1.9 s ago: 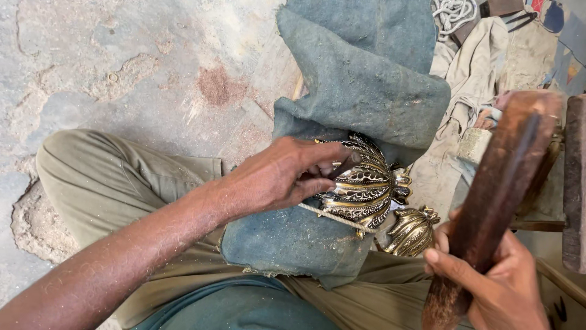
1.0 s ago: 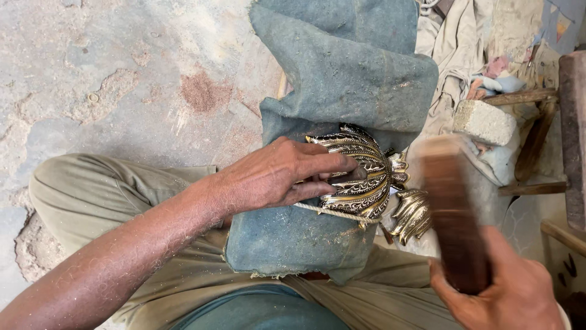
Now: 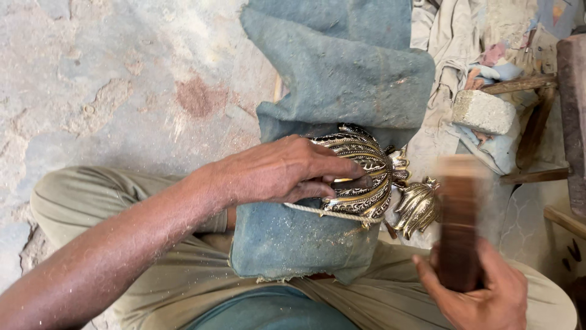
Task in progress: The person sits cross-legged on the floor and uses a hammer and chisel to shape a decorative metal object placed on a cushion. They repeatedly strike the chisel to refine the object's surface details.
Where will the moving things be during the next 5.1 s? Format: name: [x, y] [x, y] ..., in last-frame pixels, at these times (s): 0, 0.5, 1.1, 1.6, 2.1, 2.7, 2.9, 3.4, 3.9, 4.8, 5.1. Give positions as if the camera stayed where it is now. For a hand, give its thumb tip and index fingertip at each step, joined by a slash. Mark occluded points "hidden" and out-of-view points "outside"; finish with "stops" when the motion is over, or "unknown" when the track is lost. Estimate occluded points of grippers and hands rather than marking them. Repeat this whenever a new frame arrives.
dark wooden mallet stick: [459, 223] [479, 226] [484, 220] [455, 217] [502, 225] [430, 210] [426, 208] [470, 209] [433, 222] [406, 199] [406, 192]
small metal chisel: [352, 183] [359, 185] [360, 188] [362, 190] [364, 177] [347, 173] [345, 172] [351, 181] [351, 184] [355, 189] [351, 191]
left hand: [339, 201]/[369, 173] [335, 202]/[369, 176] [340, 203]/[379, 176] [340, 208]/[378, 189] [346, 194]/[368, 170] [341, 192]/[354, 160] [340, 191]/[353, 156] [342, 200]/[362, 171] [336, 200]/[364, 173] [336, 204]/[366, 183] [337, 204]/[371, 182]
right hand: [421, 262]/[442, 240] [413, 264]/[433, 240] [410, 256]/[432, 240] [399, 259]/[419, 241] [427, 261]/[447, 233] [438, 268]/[464, 223] [440, 262]/[465, 222] [437, 258]/[463, 227] [425, 269]/[441, 241] [397, 252]/[421, 230] [398, 246]/[424, 225]

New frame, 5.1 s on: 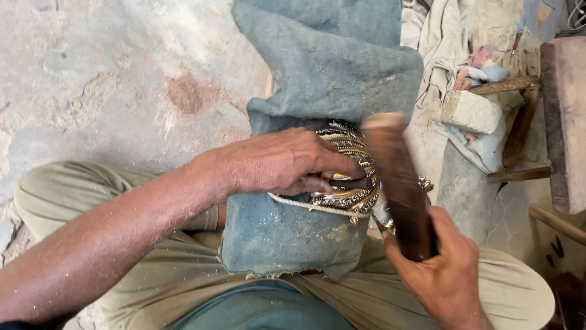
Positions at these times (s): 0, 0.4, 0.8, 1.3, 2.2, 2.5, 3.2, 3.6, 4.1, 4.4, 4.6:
dark wooden mallet stick: [400, 186] [403, 196] [497, 207] [471, 196] [423, 211] [510, 231] [557, 194] [542, 87] [582, 144] [545, 135] [495, 204]
small metal chisel: [348, 183] [355, 186] [357, 186] [354, 185] [344, 172] [334, 119] [332, 138] [335, 146] [316, 131] [342, 151] [372, 179]
left hand: [334, 197]/[368, 175] [333, 197]/[367, 177] [336, 200]/[372, 180] [333, 199]/[367, 178] [338, 189]/[358, 166] [334, 155]/[345, 110] [333, 167]/[335, 134] [335, 174]/[337, 138] [322, 162]/[321, 124] [345, 174]/[362, 134] [353, 195]/[391, 172]
right hand: [393, 238]/[417, 218] [389, 246]/[411, 224] [399, 246]/[425, 232] [386, 244]/[409, 222] [434, 260]/[455, 240] [450, 244]/[469, 216] [478, 227]/[514, 176] [498, 169]/[517, 136] [537, 158]/[544, 145] [456, 224]/[488, 183] [431, 275]/[466, 218]

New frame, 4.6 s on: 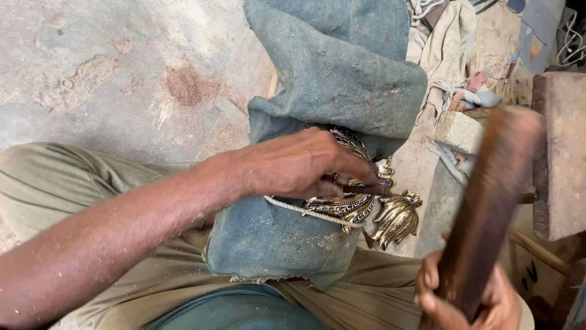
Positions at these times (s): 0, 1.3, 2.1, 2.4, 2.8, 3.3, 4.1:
dark wooden mallet stick: [481, 220] [409, 233] [506, 249] [516, 221] [430, 229] [439, 230] [458, 218]
small metal chisel: [364, 190] [360, 201] [366, 160] [368, 171] [368, 179] [371, 177] [379, 186]
left hand: [345, 205]/[384, 185] [340, 210]/[384, 202] [350, 182]/[373, 153] [351, 187]/[380, 162] [352, 191]/[380, 170] [354, 196]/[388, 167] [356, 205]/[394, 185]
right hand: [418, 288]/[453, 232] [389, 280]/[409, 273] [438, 272]/[467, 239] [438, 279]/[463, 254] [429, 288]/[448, 260] [421, 279]/[441, 258] [404, 265]/[429, 244]

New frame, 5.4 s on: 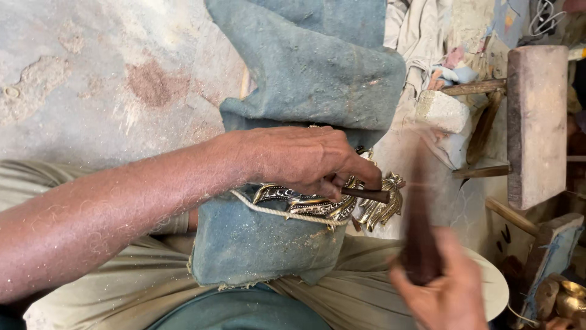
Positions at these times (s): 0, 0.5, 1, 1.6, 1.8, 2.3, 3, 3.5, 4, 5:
dark wooden mallet stick: [419, 206] [509, 225] [510, 266] [513, 201] [512, 238] [446, 174] [433, 190] [519, 220] [468, 222] [503, 218]
small metal chisel: [365, 193] [368, 196] [370, 195] [352, 159] [339, 157] [349, 156] [340, 164] [346, 170] [352, 187] [353, 185]
left hand: [336, 206]/[378, 187] [338, 208]/[379, 192] [345, 210]/[389, 192] [342, 184]/[364, 148] [331, 185]/[342, 151] [336, 182]/[363, 144] [333, 183]/[350, 151] [333, 191]/[362, 162] [329, 199]/[373, 181] [331, 196]/[374, 177]
right hand: [394, 263]/[419, 241] [404, 255]/[429, 234] [421, 245]/[453, 230] [449, 243]/[473, 211] [443, 242]/[473, 220] [473, 220]/[494, 184] [480, 234]/[495, 199] [448, 249]/[473, 220] [384, 254]/[410, 237] [410, 240]/[428, 236]

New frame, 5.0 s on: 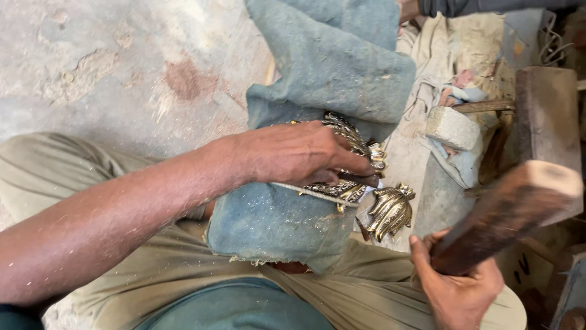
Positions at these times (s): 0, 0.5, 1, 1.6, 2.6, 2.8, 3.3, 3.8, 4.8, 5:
dark wooden mallet stick: [502, 217] [570, 248] [463, 187] [411, 171] [451, 218] [490, 241] [468, 204] [456, 180] [394, 188] [391, 193]
small metal chisel: [359, 179] [347, 173] [354, 190] [364, 215] [305, 126] [311, 128] [319, 142] [314, 138] [318, 150] [320, 151]
left hand: [338, 189]/[379, 172] [330, 184]/[358, 169] [308, 318]/[323, 323] [382, 243]/[387, 231] [308, 154]/[313, 141] [307, 155]/[318, 129] [310, 163]/[331, 136] [303, 160]/[324, 130] [303, 168]/[333, 136] [302, 166]/[333, 138]
right hand: [413, 240]/[430, 236] [418, 236]/[429, 234] [401, 228]/[416, 216] [393, 235]/[433, 198] [476, 210]/[439, 190] [544, 222]/[519, 191] [445, 217]/[444, 180] [394, 242]/[416, 207] [391, 245]/[408, 217] [390, 251]/[406, 224]

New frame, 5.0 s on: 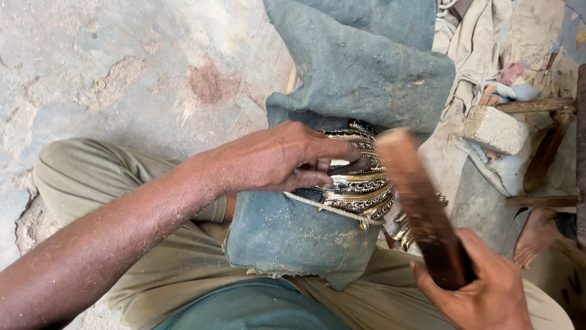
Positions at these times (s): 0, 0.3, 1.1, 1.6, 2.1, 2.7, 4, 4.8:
dark wooden mallet stick: [424, 209] [476, 209] [443, 225] [462, 224] [407, 233] [476, 237] [450, 239] [533, 260]
small metal chisel: [349, 168] [353, 169] [351, 177] [353, 177] [352, 180] [368, 172] [378, 180] [373, 185]
left hand: [329, 183]/[364, 155] [332, 188]/[365, 161] [330, 193]/[368, 166] [328, 194]/[367, 169] [330, 195]/[371, 170] [356, 193]/[381, 164] [358, 193]/[389, 169] [357, 199]/[393, 178]
right hand: [420, 272]/[440, 244] [421, 265]/[444, 244] [407, 277]/[428, 252] [399, 279]/[421, 254] [387, 292]/[402, 263] [431, 291]/[447, 250] [443, 289]/[471, 259] [446, 275]/[480, 269]

